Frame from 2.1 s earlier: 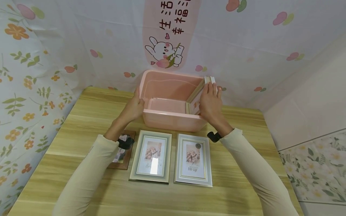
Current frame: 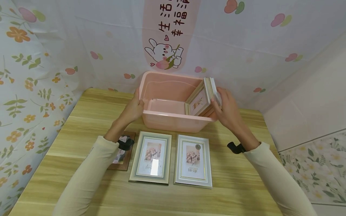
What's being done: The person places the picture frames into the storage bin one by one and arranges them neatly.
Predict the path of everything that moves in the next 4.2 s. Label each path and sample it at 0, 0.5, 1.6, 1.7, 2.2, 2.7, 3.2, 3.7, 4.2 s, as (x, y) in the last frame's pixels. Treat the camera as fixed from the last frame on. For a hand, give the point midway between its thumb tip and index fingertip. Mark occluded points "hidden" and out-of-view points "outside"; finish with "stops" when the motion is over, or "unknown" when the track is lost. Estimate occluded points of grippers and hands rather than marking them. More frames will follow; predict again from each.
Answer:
right hand: (216, 93) (223, 100) (220, 117) (219, 119) (211, 128) (203, 138) (200, 142) stops

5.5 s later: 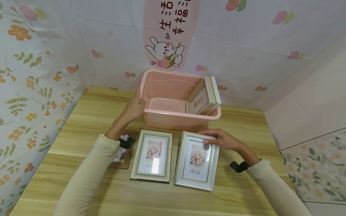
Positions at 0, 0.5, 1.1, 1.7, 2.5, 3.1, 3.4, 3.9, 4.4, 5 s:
white picture frame with gold trim: (197, 160) (199, 159) (198, 150) (196, 133) (196, 103) (199, 81) (200, 74) (199, 73) (198, 80) (195, 87)
right hand: (203, 139) (205, 138) (207, 130) (208, 114) (218, 83) (225, 63) (227, 57) (226, 60) (220, 68) (214, 75)

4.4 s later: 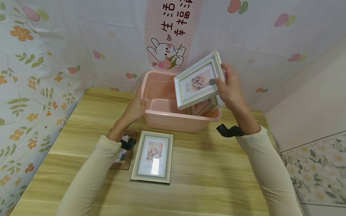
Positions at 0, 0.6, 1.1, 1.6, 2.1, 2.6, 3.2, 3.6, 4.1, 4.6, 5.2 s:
white picture frame with gold trim: (199, 82) (197, 88) (198, 92) (197, 95) (196, 98) stops
right hand: (221, 70) (215, 76) (215, 80) (211, 84) (207, 87) (204, 90) (201, 92) (201, 93) (202, 91) (203, 90) (198, 99)

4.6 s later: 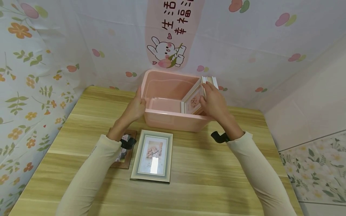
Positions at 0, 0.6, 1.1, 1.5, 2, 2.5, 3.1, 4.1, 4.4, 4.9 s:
right hand: (204, 90) (199, 98) (186, 108) (179, 118) (173, 127) (168, 136) stops

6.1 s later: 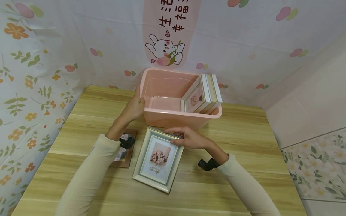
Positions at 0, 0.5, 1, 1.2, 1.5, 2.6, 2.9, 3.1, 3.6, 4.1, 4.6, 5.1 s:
champagne-gold picture frame: (159, 159) (164, 156) (170, 146) (171, 143) (174, 136) (181, 109) (183, 100) (184, 93) (187, 76) (192, 73) (194, 77) (194, 84)
right hand: (169, 138) (172, 136) (178, 127) (181, 123) (186, 116) (198, 87) (202, 78) (206, 72) (215, 61) (217, 59) (216, 63) (212, 67)

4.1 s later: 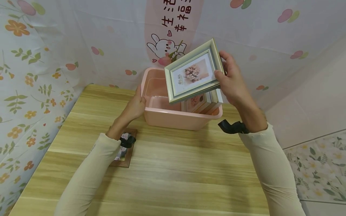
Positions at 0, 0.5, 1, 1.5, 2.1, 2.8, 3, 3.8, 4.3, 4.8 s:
champagne-gold picture frame: (194, 73) (196, 77) (195, 84) (194, 88) (192, 93) (190, 95) stops
right hand: (218, 60) (217, 63) (214, 67) (210, 74) (205, 82) (200, 83) (199, 85) unknown

